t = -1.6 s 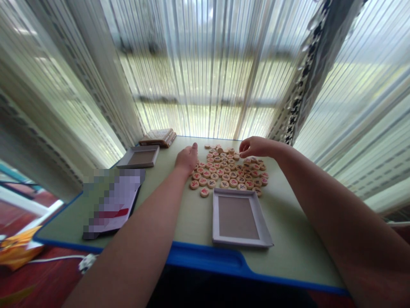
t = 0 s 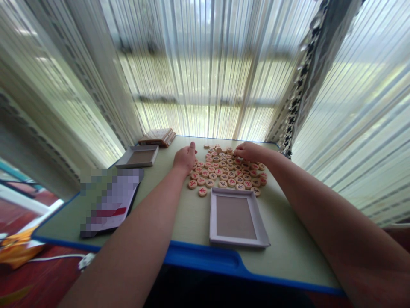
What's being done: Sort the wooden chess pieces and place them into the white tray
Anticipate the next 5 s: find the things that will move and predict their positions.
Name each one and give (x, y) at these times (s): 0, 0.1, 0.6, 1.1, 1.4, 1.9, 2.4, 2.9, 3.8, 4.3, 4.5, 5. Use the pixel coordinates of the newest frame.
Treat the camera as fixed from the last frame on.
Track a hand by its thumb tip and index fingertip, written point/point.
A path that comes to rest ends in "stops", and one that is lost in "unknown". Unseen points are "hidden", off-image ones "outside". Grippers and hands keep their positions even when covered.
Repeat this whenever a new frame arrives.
right hand: (235, 153)/(236, 156) (236, 152)/(237, 155) (237, 153)/(237, 150) (231, 153)/(228, 149) (234, 149)/(233, 146) (229, 153)/(229, 152) (230, 151)/(226, 149) (219, 155)/(218, 155) (222, 155)/(218, 156) (225, 151)/(224, 150) (224, 152)/(224, 152) (224, 150)/(223, 149)

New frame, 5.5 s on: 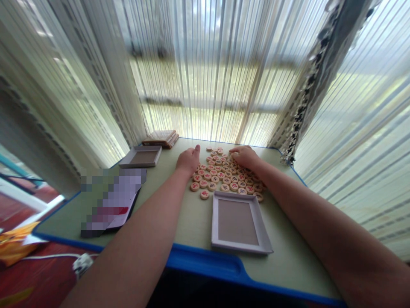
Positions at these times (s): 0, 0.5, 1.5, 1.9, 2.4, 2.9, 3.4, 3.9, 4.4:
right hand: (233, 153)/(230, 152) (231, 155)/(230, 153) (228, 159)/(224, 158) (229, 157)/(226, 157) (226, 159)/(223, 155) (214, 152)/(210, 148) (214, 153)/(210, 151) (209, 153)/(207, 148) (210, 152)/(210, 153)

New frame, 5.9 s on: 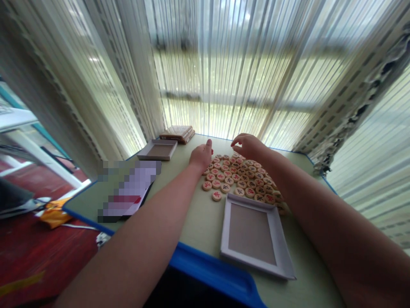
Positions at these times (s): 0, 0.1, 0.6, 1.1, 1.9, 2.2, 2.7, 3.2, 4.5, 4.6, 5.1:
white cardboard tray: (253, 234) (253, 234) (253, 234) (253, 234) (253, 234) (253, 234) (253, 234) (252, 233) (259, 241) stops
left hand: (210, 139)/(213, 154) (210, 139)/(213, 154) (216, 140)/(215, 153) (245, 170)/(239, 159) (233, 155)/(226, 145) (225, 154)/(210, 148) (228, 155)/(213, 153) (222, 157)/(213, 154) (224, 184)/(223, 165) (227, 178)/(221, 169) (232, 172)/(229, 163)
right hand: (235, 147)/(231, 147) (236, 145)/(234, 145) (251, 131)/(248, 115) (282, 183)/(279, 168) (283, 182)/(287, 173) (276, 185)/(283, 171) (261, 186)/(267, 170) (259, 208)/(250, 195) (270, 190)/(262, 187) (274, 186)/(268, 180) (273, 184)/(270, 173)

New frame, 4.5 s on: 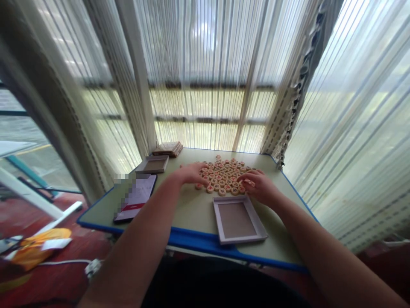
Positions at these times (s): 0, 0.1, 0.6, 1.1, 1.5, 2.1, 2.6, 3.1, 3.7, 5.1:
left hand: (210, 183)/(208, 169) (211, 178)/(207, 172) (215, 173)/(213, 167) (221, 169)/(220, 164) (224, 169)/(220, 170) (223, 171)/(221, 171) (222, 169)/(222, 166) (223, 167)/(224, 167) (221, 163)/(221, 163) (226, 166)/(222, 168)
right hand: (242, 182)/(237, 181) (245, 179)/(242, 175) (245, 178)/(244, 171) (250, 174)/(250, 166) (247, 175)/(249, 165) (247, 176)/(249, 167) (247, 176)/(249, 167) (249, 171)/(250, 169) (248, 171)/(249, 169) (257, 171)/(251, 168)

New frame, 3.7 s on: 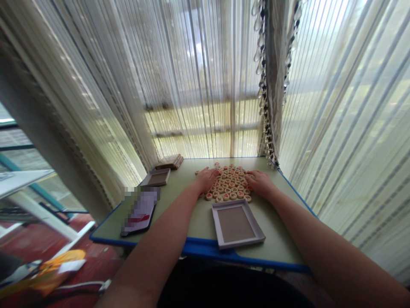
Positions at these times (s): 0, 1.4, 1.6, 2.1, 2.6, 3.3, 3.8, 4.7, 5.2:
left hand: (218, 171)/(219, 170) (222, 173)/(220, 175) (223, 173)/(219, 179) (214, 173)/(212, 175) (199, 169)/(201, 171) (201, 168)/(202, 172) (209, 174)/(209, 175) (223, 171)/(220, 172) (221, 168)/(217, 167)
right hand: (245, 176)/(246, 173) (254, 175)/(248, 172) (254, 177)/(247, 175) (235, 195)/(238, 195) (236, 200)/(234, 199) (239, 187)/(238, 188) (238, 201)/(238, 200) (240, 176)/(245, 184) (240, 174)/(245, 184)

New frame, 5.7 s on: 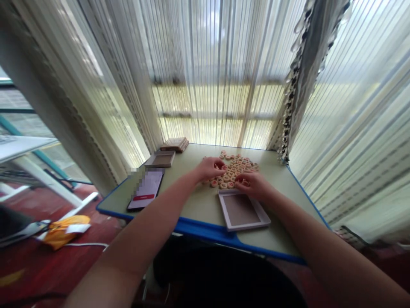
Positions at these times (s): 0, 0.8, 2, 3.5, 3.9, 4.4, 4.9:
white cardboard tray: (242, 210) (240, 198) stops
round wooden chess piece with red character: (224, 167) (230, 175) (229, 181) (226, 184) stops
left hand: (224, 172)/(225, 170) (227, 176)/(228, 171) (223, 181)/(225, 180) (220, 169)/(222, 169) (214, 162)/(215, 159) (207, 154)/(208, 155) (207, 155)/(208, 157)
right hand: (236, 182)/(236, 181) (237, 182)/(235, 181) (229, 184)/(233, 183) (227, 185)/(231, 185) (240, 171)/(238, 169) (235, 153)/(234, 151) (231, 156)/(231, 156)

